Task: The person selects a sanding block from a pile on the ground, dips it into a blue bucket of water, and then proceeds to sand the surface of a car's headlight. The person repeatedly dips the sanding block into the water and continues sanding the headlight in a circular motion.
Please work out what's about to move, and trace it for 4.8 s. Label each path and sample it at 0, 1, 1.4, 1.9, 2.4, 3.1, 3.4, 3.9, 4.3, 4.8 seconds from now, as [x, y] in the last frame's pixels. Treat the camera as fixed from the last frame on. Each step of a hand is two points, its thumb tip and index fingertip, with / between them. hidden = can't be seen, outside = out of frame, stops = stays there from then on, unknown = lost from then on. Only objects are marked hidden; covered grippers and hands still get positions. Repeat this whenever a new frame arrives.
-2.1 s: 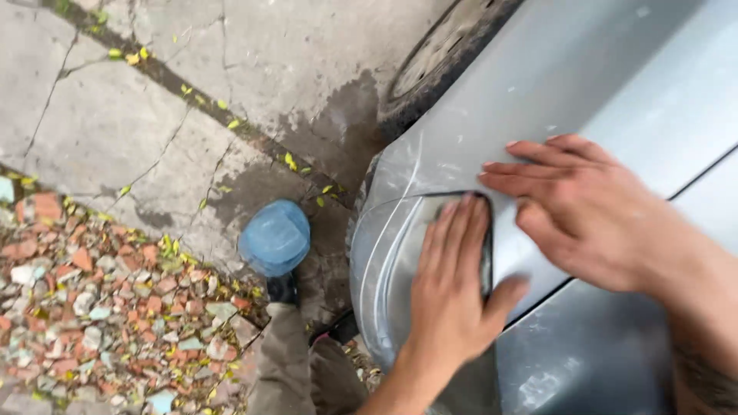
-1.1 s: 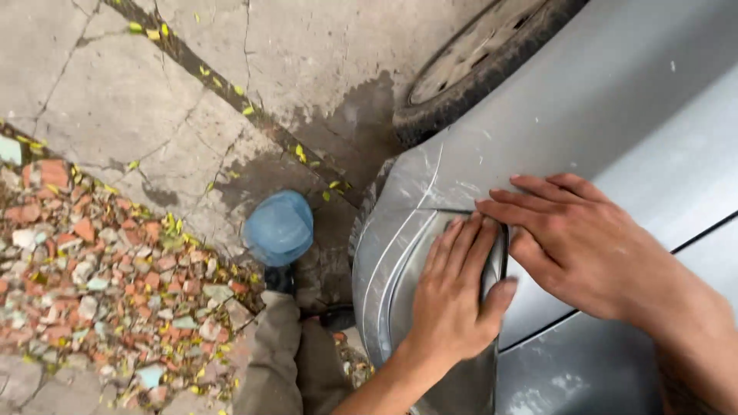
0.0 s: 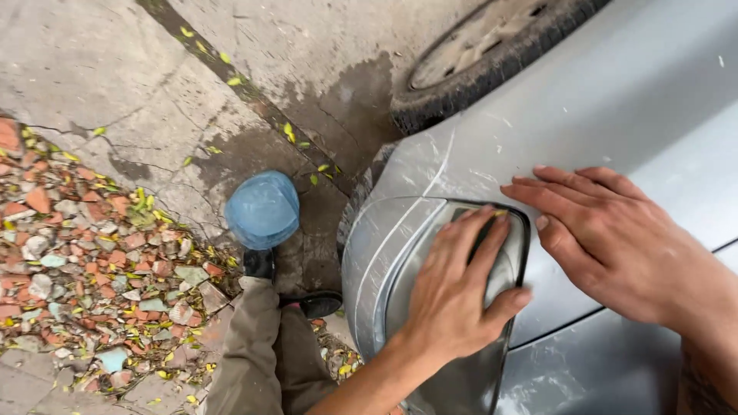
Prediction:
dark sanding block with yellow core: [476, 240] [462, 254] [467, 252] [462, 261] [475, 231] [455, 233] [449, 238] [403, 286] [405, 293] [442, 243]
left hand: [532, 289]/[506, 220] [485, 287]/[493, 246] [490, 281]/[497, 240] [497, 313]/[498, 264] [504, 268]/[511, 223] [490, 285]/[478, 219] [472, 294]/[467, 232] [426, 331]/[426, 275] [413, 320]/[411, 268] [444, 282]/[461, 223]
right hand: [554, 225]/[520, 197] [541, 225]/[518, 198] [537, 227]/[515, 194] [542, 222]/[516, 190] [539, 222]/[515, 192] [532, 229]/[508, 192] [527, 230]/[505, 196] [527, 226]/[499, 194] [528, 230]/[496, 197] [529, 234]/[497, 197]

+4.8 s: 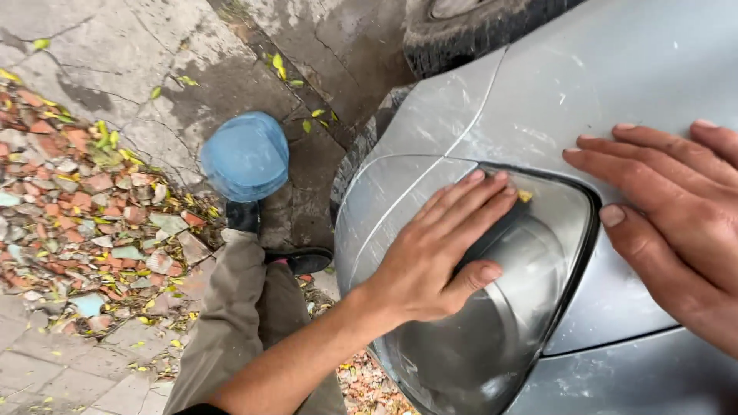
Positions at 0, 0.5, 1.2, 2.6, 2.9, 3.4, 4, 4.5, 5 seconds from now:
dark sanding block with yellow core: [489, 219] [413, 298] [479, 228] [457, 254] [419, 294] [497, 218] [409, 331] [434, 270] [495, 207]
left hand: [494, 273]/[511, 195] [449, 334]/[443, 265] [484, 267]/[501, 206] [476, 293]/[489, 234] [441, 338]/[448, 276] [507, 251]/[531, 203] [435, 366]/[429, 319] [457, 311]/[464, 250] [510, 249]/[521, 183]
right hand: [622, 219]/[578, 166] [617, 218]/[575, 161] [609, 218]/[577, 159] [618, 223]/[576, 163] [613, 226]/[574, 159] [596, 230]/[559, 163] [592, 226]/[558, 161] [596, 229]/[560, 167] [602, 232]/[558, 169]

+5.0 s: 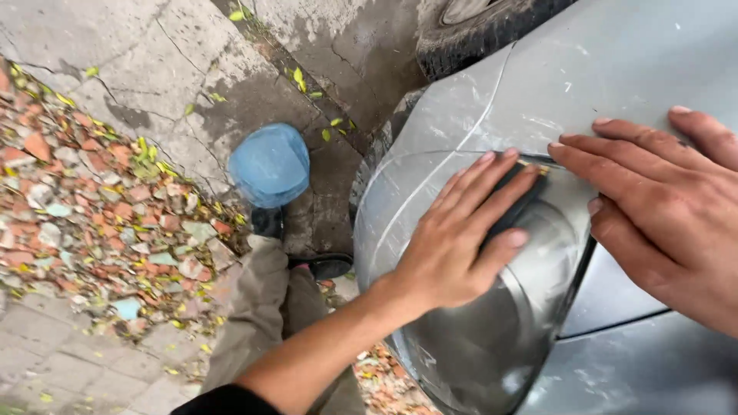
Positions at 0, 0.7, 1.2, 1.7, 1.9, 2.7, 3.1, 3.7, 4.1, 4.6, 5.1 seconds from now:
dark sanding block with yellow core: [506, 194] [464, 232] [500, 205] [441, 306] [491, 228] [509, 227] [526, 203] [470, 330] [460, 325] [507, 250] [528, 227]
left hand: [521, 233]/[531, 171] [478, 267]/[493, 214] [521, 252]/[525, 189] [465, 344]/[465, 292] [520, 273]/[521, 209] [537, 279]/[528, 206] [561, 286]/[541, 202] [508, 378]/[501, 322] [503, 382]/[491, 323] [579, 327]/[552, 247] [625, 314]/[574, 214]
right hand: [611, 212]/[565, 153] [619, 213]/[567, 151] [620, 212]/[564, 154] [612, 208]/[568, 146] [611, 209]/[562, 152] [607, 214]/[562, 156] [613, 211]/[564, 157] [614, 207]/[561, 148] [613, 211]/[561, 152] [600, 200]/[557, 150] [595, 185]/[569, 137]

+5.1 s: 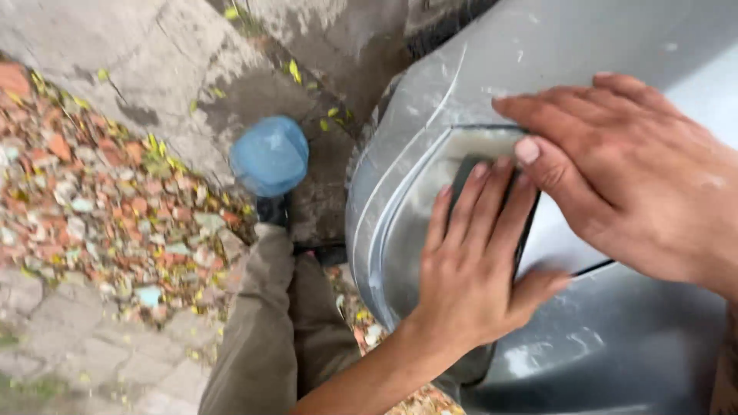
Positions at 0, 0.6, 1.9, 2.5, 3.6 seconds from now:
dark sanding block with yellow core: [482, 196] [472, 279] [476, 193] [450, 265] [431, 251]
left hand: [570, 272]/[526, 180] [545, 346]/[511, 267] [547, 260]/[510, 172] [496, 318]/[487, 258] [475, 301]/[459, 236]
right hand: [527, 148]/[512, 105] [528, 141]/[507, 103] [522, 136]/[496, 109] [503, 156]/[491, 130] [501, 166]/[483, 144]

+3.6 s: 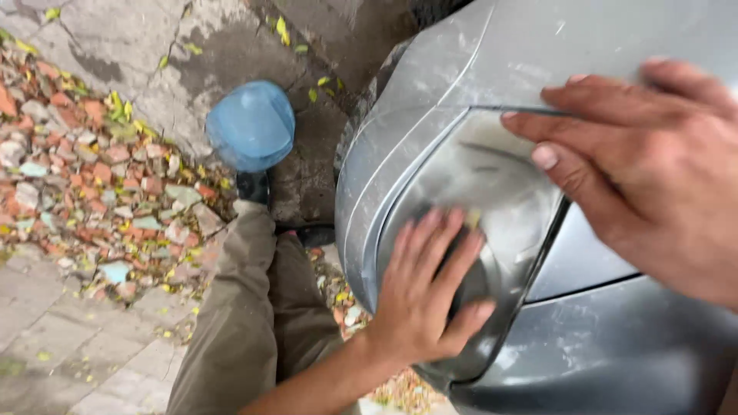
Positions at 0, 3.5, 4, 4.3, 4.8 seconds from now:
dark sanding block with yellow core: [447, 247] [399, 228] [510, 208] [484, 276] [501, 193]
left hand: [494, 303]/[480, 232] [406, 260]/[427, 212] [550, 252]/[522, 163] [540, 329]/[505, 247] [586, 260]/[536, 164]
right hand: [545, 158]/[522, 131] [531, 191]/[517, 151] [549, 258]/[522, 180] [568, 245]/[540, 169] [580, 236]/[549, 163]

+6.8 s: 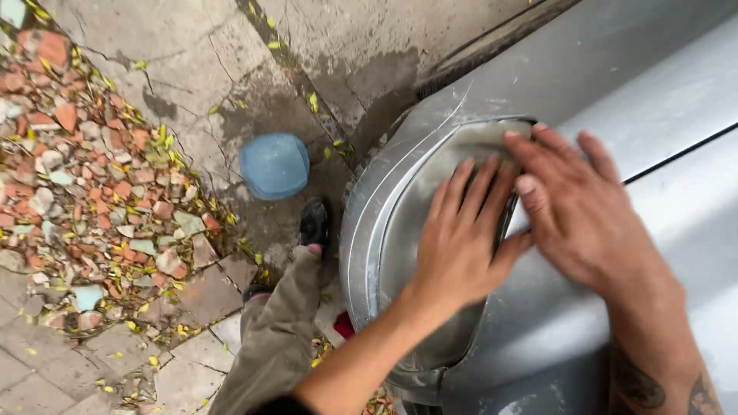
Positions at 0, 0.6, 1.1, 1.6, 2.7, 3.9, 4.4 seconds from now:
dark sanding block with yellow core: [480, 194] [452, 287] [433, 314] [449, 239] [431, 305] [422, 278] [454, 184]
left hand: [532, 232]/[507, 167] [483, 313]/[485, 265] [461, 342]/[459, 303] [488, 263]/[481, 218] [453, 329]/[454, 292] [447, 299]/[446, 261] [474, 232]/[467, 185]
right hand: [521, 183]/[509, 141] [521, 180]/[507, 146] [515, 194]/[501, 152] [512, 191]/[502, 146] [504, 196]/[496, 150] [503, 208]/[481, 167] [502, 204]/[478, 166]

